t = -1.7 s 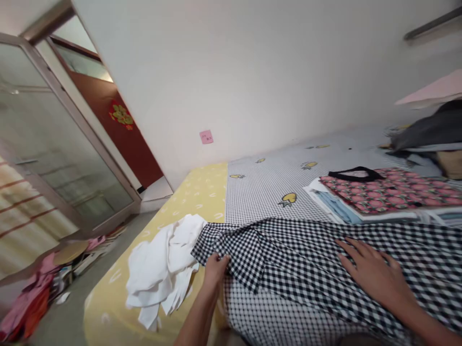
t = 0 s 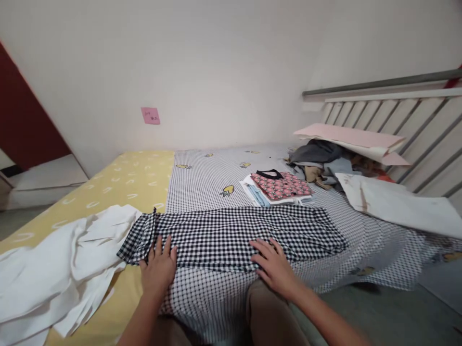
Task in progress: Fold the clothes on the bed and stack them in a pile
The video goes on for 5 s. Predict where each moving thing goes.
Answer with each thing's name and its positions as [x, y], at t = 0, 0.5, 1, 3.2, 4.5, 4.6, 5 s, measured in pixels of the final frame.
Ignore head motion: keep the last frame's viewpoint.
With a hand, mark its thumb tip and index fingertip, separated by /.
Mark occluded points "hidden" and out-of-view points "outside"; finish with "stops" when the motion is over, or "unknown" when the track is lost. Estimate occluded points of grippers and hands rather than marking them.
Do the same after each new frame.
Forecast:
black-and-white checkered pants: [232, 236] [226, 239] [234, 241] [229, 240] [237, 245] [238, 244] [246, 241]
left hand: [173, 247]/[168, 236] [172, 246]/[167, 236] [171, 252]/[168, 240] [182, 242]/[185, 229] [135, 262]/[123, 265] [134, 260]/[114, 267] [129, 253]/[132, 261]
right hand: [257, 263]/[252, 257] [260, 264]/[262, 274] [233, 233]/[234, 223] [311, 222]/[305, 217] [219, 249]/[218, 234] stops

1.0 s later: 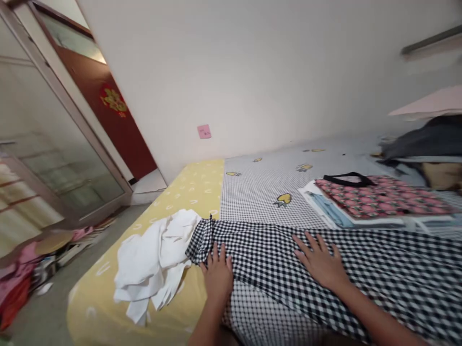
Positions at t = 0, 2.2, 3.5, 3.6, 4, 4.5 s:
black-and-white checkered pants: [296, 261] [289, 258] [300, 267] [301, 267] [313, 264] [361, 271]
left hand: [226, 257]/[222, 245] [235, 249]/[238, 237] [198, 260]/[189, 259] [197, 258]/[184, 260] [193, 251]/[195, 258] [280, 266]/[282, 268]
right hand: [293, 250]/[293, 237] [452, 260]/[431, 249] [276, 266]/[274, 248] stops

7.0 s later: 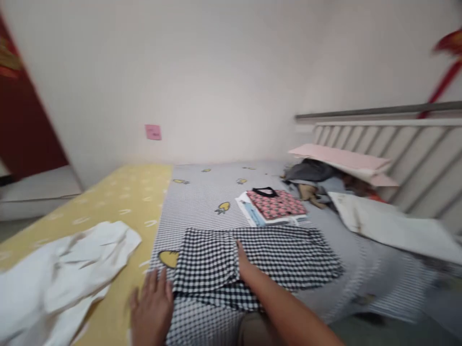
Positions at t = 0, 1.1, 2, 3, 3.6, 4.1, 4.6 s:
black-and-white checkered pants: [258, 259] [266, 264] [254, 260] [253, 251] [248, 259] [263, 261] [265, 261]
left hand: [165, 286]/[164, 271] [166, 288]/[165, 272] [197, 241]/[194, 231] [189, 281]/[189, 264] [189, 273]/[190, 259] [192, 273]/[187, 257] [182, 267]/[179, 255]
right hand: [219, 257]/[220, 246] [214, 257]/[215, 244] [214, 252]/[213, 239] [229, 265]/[226, 250] [343, 279]/[340, 277] [259, 261]/[254, 257] [223, 253]/[224, 246]

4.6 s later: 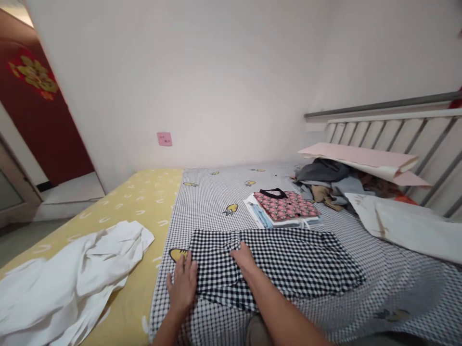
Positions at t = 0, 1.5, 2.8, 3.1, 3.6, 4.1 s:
black-and-white checkered pants: [273, 262] [280, 264] [262, 257] [278, 264] [277, 278] [234, 226]
left hand: [191, 264]/[188, 253] [232, 254]/[229, 242] [207, 266]/[203, 253] [213, 266]/[204, 261] [205, 268]/[203, 269] [155, 213]/[147, 211]
right hand: [230, 252]/[232, 245] [244, 261]/[241, 246] unknown

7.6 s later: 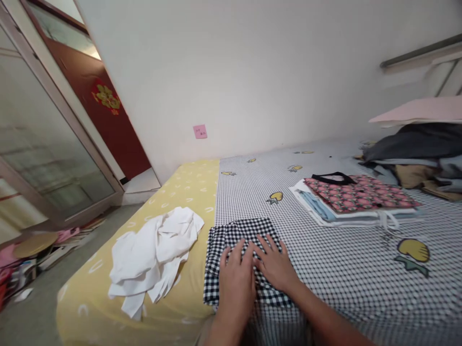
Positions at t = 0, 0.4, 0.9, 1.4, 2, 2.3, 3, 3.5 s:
black-and-white checkered pants: [244, 258] [243, 258] [246, 258] [239, 241] [242, 260] [247, 261] [249, 260] [251, 261]
left hand: [247, 262]/[254, 246] [234, 247]/[229, 234] [234, 246]/[229, 233] [237, 249]/[237, 233] [234, 247]/[230, 233] [236, 247]/[230, 234] [221, 269]/[218, 251] [207, 301]/[219, 271]
right hand: [252, 257]/[249, 241] [250, 256]/[248, 241] [290, 324]/[276, 290] [237, 239]/[234, 227] [245, 237]/[249, 225] [255, 257]/[255, 241] [270, 266]/[266, 250] [307, 272]/[299, 260]

